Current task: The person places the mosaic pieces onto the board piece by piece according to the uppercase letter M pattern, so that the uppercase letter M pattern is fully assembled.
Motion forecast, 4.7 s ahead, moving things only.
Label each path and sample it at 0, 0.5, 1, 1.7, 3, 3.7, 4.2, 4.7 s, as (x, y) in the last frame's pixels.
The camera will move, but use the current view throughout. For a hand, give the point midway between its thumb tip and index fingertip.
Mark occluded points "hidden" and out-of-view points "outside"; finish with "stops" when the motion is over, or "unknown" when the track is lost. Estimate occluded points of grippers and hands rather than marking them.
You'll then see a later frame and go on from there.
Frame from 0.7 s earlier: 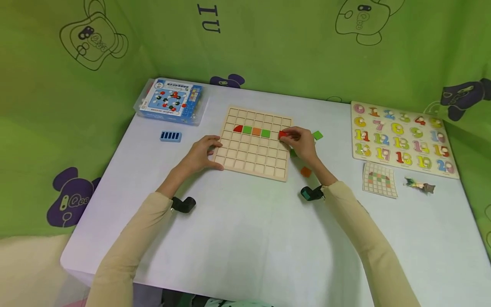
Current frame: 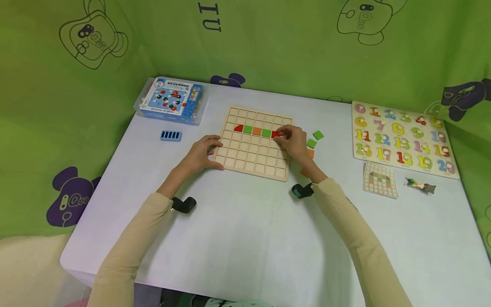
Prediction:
green square tile: (318, 135) (318, 135) (318, 135) (318, 135) (302, 138) (274, 139) (254, 139) (244, 137)
right hand: (276, 134) (283, 132) (306, 142) (318, 144) (306, 137) (277, 139) (256, 138) (245, 137)

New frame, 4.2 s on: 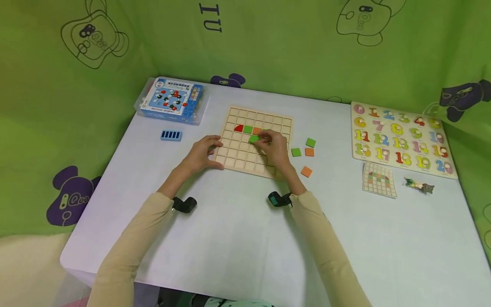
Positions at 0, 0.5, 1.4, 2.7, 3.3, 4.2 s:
green square tile: (254, 139) (244, 137) (237, 135) stops
orange square tile: (306, 171) (306, 171) (306, 171) (306, 171) (307, 169) (284, 154)
right hand: (256, 138) (246, 137) (241, 135) (302, 157) (311, 170) (286, 155)

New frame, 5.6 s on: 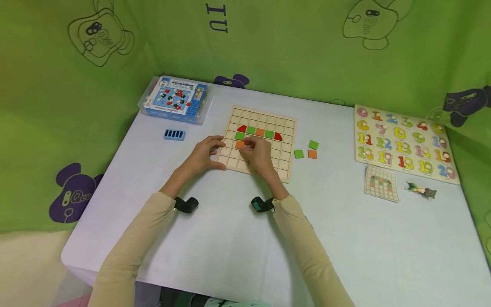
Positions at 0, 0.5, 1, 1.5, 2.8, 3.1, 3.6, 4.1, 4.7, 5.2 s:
green square tile: (314, 145) (314, 145) (314, 145) (314, 145) (314, 145) (314, 143) (315, 141) (316, 142) (298, 146) (277, 146)
right hand: (240, 145) (242, 143) (244, 139) (250, 139) (323, 145) (320, 144) (319, 141) (321, 143) (303, 148) (280, 146)

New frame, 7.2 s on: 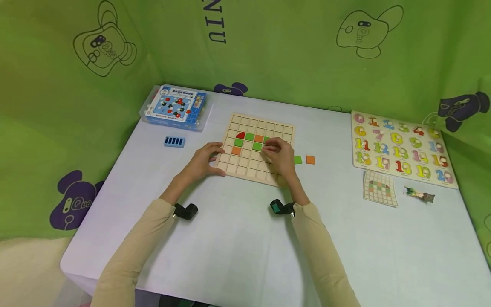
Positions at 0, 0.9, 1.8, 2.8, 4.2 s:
green square tile: (298, 159) (297, 162) (295, 168) (285, 152) (275, 151)
right hand: (264, 146) (300, 162) (301, 168) (289, 151) (312, 155)

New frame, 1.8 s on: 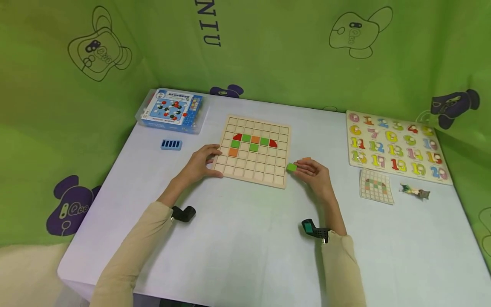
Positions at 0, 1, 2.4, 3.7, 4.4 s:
green square tile: (292, 168) (282, 153) (272, 151) stops
orange square tile: (307, 160) (307, 160) (307, 160) (302, 159) (281, 161)
right hand: (297, 168) (285, 152) (308, 155) (307, 157) (285, 160)

